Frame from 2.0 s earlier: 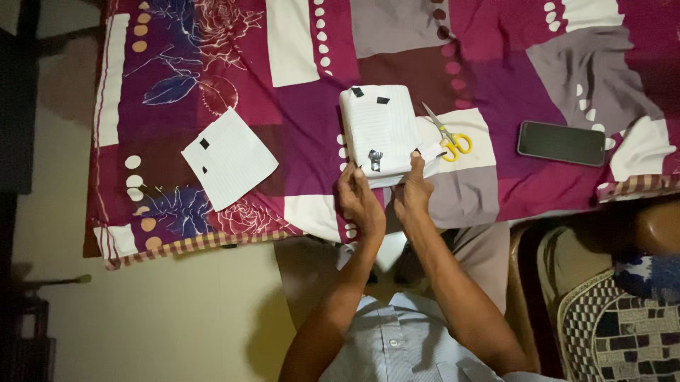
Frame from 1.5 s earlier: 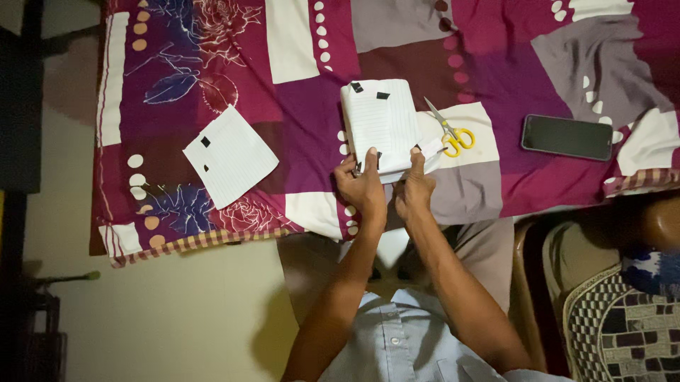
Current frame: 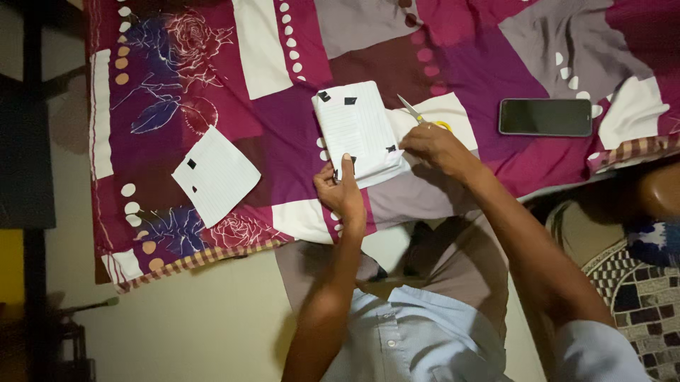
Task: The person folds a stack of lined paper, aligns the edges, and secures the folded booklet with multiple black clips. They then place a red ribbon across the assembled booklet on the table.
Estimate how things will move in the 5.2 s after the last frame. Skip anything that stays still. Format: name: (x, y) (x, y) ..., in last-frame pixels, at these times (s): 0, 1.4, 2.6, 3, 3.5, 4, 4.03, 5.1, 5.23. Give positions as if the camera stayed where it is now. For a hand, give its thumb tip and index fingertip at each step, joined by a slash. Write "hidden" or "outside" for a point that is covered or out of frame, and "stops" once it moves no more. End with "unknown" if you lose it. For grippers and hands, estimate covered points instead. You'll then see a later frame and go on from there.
left hand: (346, 157)/(336, 167) (354, 155)/(338, 167) (384, 170)/(400, 143) (384, 169)/(399, 144) (384, 170)/(400, 143) (380, 168)/(396, 138) (381, 168)/(397, 137) (327, 134)/(311, 118) (325, 134)/(321, 134)
right hand: (414, 155)/(403, 145) (404, 149)/(399, 144) (396, 163)/(397, 150) (408, 182)/(413, 172) (389, 191)/(393, 179) (380, 181)/(378, 182) (380, 181)/(378, 180) (403, 190)/(407, 181) (401, 184)/(402, 179)

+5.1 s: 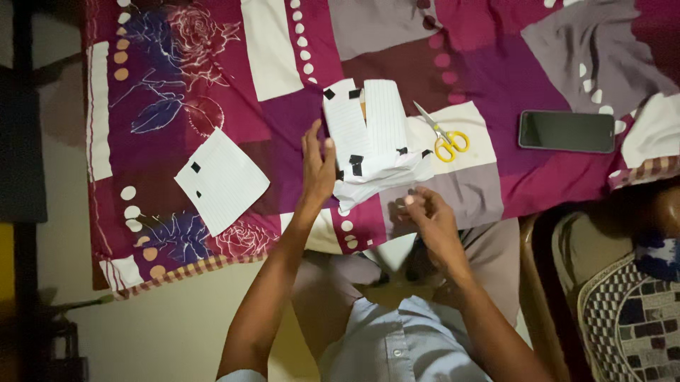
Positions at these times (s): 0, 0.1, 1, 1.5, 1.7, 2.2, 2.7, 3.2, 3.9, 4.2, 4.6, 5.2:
box wrapped in white lined paper: (369, 138) (367, 136) (375, 123) (376, 126) (373, 127) (374, 125) (376, 126) (377, 126) (373, 127) (371, 131) stops
left hand: (331, 137)/(315, 119) (329, 136)/(325, 134) (358, 130)/(359, 134) (348, 124)/(354, 138) (334, 160)/(330, 144) (337, 187)/(337, 188) (331, 179)/(330, 167) (349, 184)/(350, 180) (346, 177)/(328, 166) (338, 159)/(316, 141) (367, 126)/(359, 97) (366, 130)/(366, 98)
right hand: (408, 198)/(412, 188) (406, 192)/(407, 185) (384, 162)/(381, 162) (381, 160)/(377, 162) (379, 160)/(375, 161) (380, 157)/(377, 157) (379, 158)/(378, 158) (379, 159)/(376, 161) (390, 175)/(382, 176) (419, 160)/(416, 154) (393, 112)/(388, 103) (386, 109)/(370, 95)

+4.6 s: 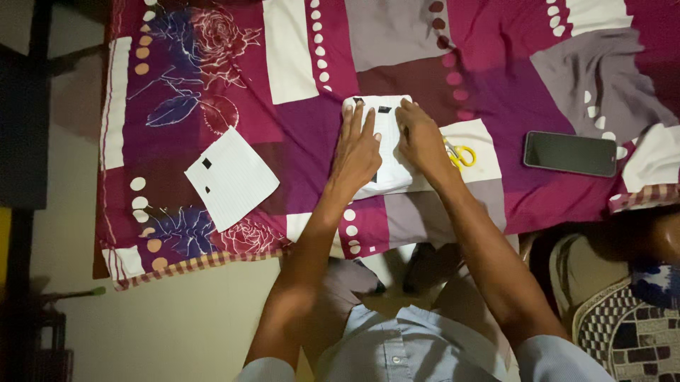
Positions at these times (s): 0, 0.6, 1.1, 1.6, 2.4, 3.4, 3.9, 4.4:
sheet of lined paper: (232, 178) (232, 178) (232, 178) (232, 178) (232, 178) (244, 182) (256, 190) (239, 194)
piece of black tape: (206, 163) (206, 163) (206, 163) (206, 163) (206, 163) (218, 170) (223, 173) (218, 198)
left hand: (379, 137)/(373, 109) (377, 141)/(379, 111) (374, 139)/(378, 111) (324, 158)/(325, 142) (220, 177)/(216, 172) (214, 172)/(214, 171) (228, 170)/(230, 167) (236, 199)/(240, 196)
right hand: (404, 125)/(400, 116) (398, 122)/(384, 108) (424, 118)/(408, 99) (492, 175)/(483, 159) (432, 259)/(421, 242) (344, 254)/(323, 240) (254, 204)/(241, 183) (270, 221)/(262, 214)

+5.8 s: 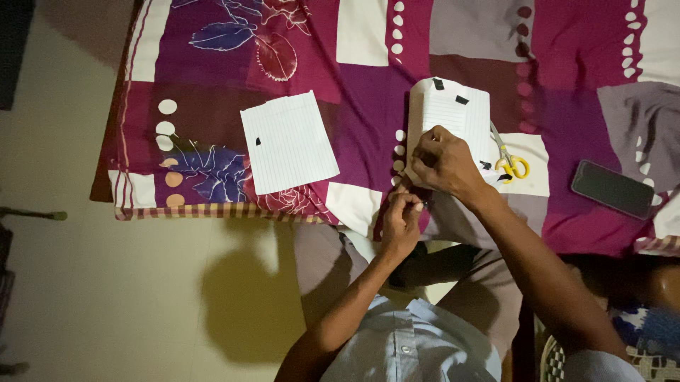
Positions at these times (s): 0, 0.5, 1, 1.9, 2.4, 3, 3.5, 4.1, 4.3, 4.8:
left hand: (421, 203)/(417, 202) (411, 193)/(411, 189) (411, 194)/(411, 193) (397, 175)/(395, 171) (402, 167)/(398, 163) (409, 167)/(411, 159) (407, 169)/(406, 163) (408, 168)/(405, 162) (408, 171)/(409, 164) (421, 184)/(413, 164)
right hand: (415, 164)/(419, 155) (414, 167)/(413, 158) (419, 183)/(405, 163) (420, 180)/(419, 160) (420, 181)/(419, 159) (425, 172)/(420, 162) stops

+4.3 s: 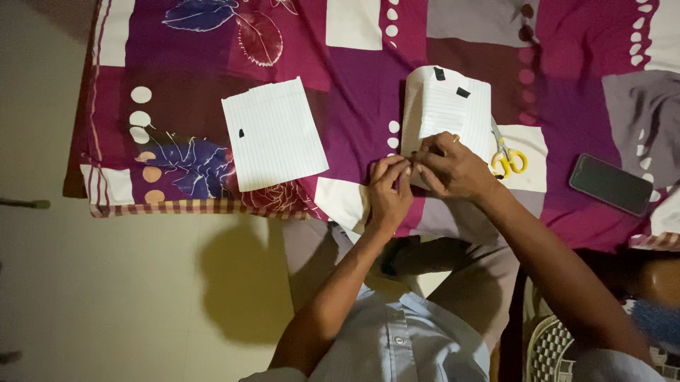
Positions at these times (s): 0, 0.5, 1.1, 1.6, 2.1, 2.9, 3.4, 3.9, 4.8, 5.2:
box wrapped in white lined paper: (448, 124) (449, 126) (445, 126) (446, 129) (444, 132) (457, 145) (436, 135) stops
left hand: (406, 170)/(407, 163) (420, 185)/(412, 162) (416, 186)/(400, 153) (411, 181)/(403, 156) (409, 176)/(402, 151) (435, 183)/(429, 143) (469, 195)/(481, 162) (465, 188)/(477, 163) (464, 177)/(478, 160) (462, 177)/(478, 161)
right hand: (421, 170)/(414, 157) (420, 169)/(416, 158) (420, 168)/(413, 157) (419, 165)/(412, 155) (414, 164)/(408, 155) (500, 199)/(504, 190) (461, 186)/(462, 183) (458, 174)/(462, 167) (462, 170)/(461, 164) (458, 164)/(452, 162)

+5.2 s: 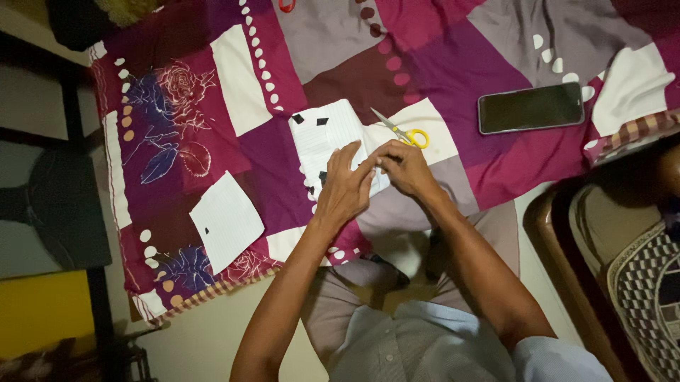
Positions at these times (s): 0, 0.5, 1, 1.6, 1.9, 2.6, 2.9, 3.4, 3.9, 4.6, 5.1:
box wrapped in white lined paper: (335, 146) (334, 144) (332, 147) (343, 148) (346, 150) (342, 147) (345, 144) stops
left hand: (371, 175)/(375, 155) (371, 174)/(376, 158) (370, 174)/(375, 157) (298, 179)/(293, 158) (309, 161)/(312, 140) (299, 173)/(296, 144) (352, 205)/(312, 157) (344, 192)/(313, 156) (352, 198)/(312, 164) (347, 190)/(319, 170) (339, 234)/(317, 215)
right hand: (379, 160)/(374, 160) (374, 155)/(375, 153) (377, 172)/(373, 158) (394, 151)/(389, 127) (387, 131)/(374, 113) (392, 134)/(385, 104) (387, 198)/(375, 132) (381, 181)/(381, 125) (380, 185)/(398, 126) (378, 185)/(387, 137) (423, 200)/(433, 170)

